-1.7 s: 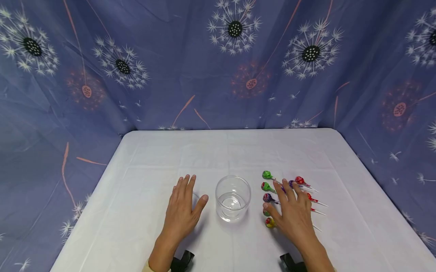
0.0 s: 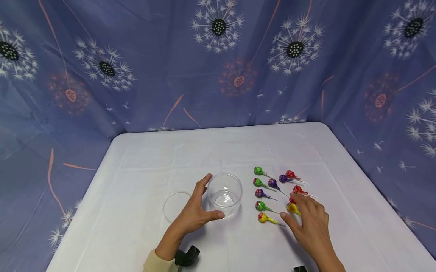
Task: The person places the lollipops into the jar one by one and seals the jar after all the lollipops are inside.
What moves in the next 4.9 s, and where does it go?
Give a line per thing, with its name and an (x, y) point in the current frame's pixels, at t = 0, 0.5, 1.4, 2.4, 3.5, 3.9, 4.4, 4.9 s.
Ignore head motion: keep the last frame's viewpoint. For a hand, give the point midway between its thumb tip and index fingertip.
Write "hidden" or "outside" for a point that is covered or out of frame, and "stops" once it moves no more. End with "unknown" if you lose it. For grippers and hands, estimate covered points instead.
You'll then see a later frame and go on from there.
yellow lollipop: (263, 218) (263, 218) (263, 218) (262, 218) (259, 206) (257, 192) (238, 185) (225, 182)
right hand: (291, 205) (288, 216) (280, 222) (277, 223) (274, 209) (273, 195) (254, 186) (239, 181)

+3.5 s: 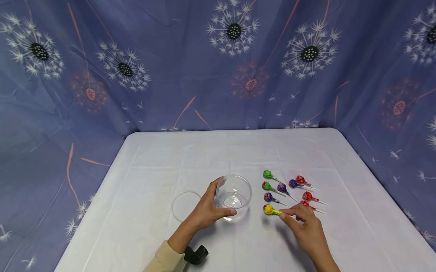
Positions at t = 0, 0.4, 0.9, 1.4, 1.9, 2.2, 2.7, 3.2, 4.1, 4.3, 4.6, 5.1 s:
yellow lollipop: (268, 209) (267, 195) (248, 187) (235, 183) (231, 186) (232, 190) (230, 194) (229, 195) (231, 204) stops
right hand: (284, 214) (283, 198) (264, 188) (249, 183) (242, 183) (239, 187) (235, 188) (234, 191) (243, 183) (253, 182) (264, 187) (279, 193)

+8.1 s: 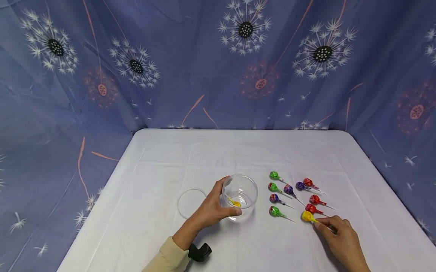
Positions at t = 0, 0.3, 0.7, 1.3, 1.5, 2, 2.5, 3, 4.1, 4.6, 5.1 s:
yellow lollipop: (307, 217) (307, 213) (297, 205) (273, 189) (263, 185) (244, 183) (236, 191) (237, 193) (245, 200) stops
right hand: (322, 224) (321, 220) (312, 210) (287, 193) (277, 187) (256, 185) (245, 189) (243, 190) (260, 183) (288, 184) (315, 188)

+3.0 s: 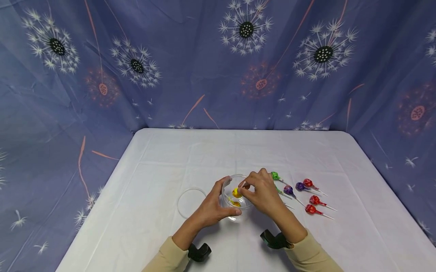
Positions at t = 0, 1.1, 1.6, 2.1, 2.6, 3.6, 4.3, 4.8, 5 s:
yellow lollipop: (236, 193) (245, 200) stops
right hand: (243, 190) (260, 183) (288, 185) (315, 189) (324, 203) (328, 215) stops

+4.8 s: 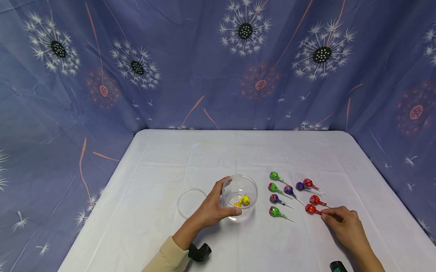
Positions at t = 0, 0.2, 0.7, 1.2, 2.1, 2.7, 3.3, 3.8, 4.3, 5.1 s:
red lollipop: (311, 209) (311, 209) (302, 202) (284, 191) (244, 190) (236, 193) (228, 197) stops
right hand: (328, 215) (328, 214) (320, 203) (302, 192) (258, 185) (240, 189) (237, 190) (244, 187) (264, 182) (309, 191)

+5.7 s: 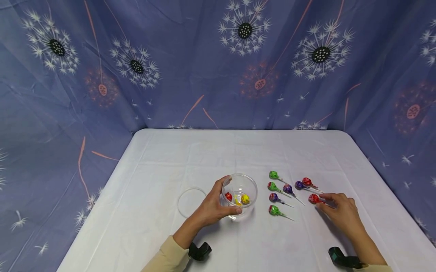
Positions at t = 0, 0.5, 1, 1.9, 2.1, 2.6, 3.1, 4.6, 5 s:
red lollipop: (313, 199) (314, 199) (314, 199) (305, 189) (299, 187) (278, 181) (254, 180) (239, 198) (239, 198)
right hand: (324, 202) (329, 205) (329, 206) (321, 196) (315, 192) (293, 185) (269, 182) (248, 182) (267, 178)

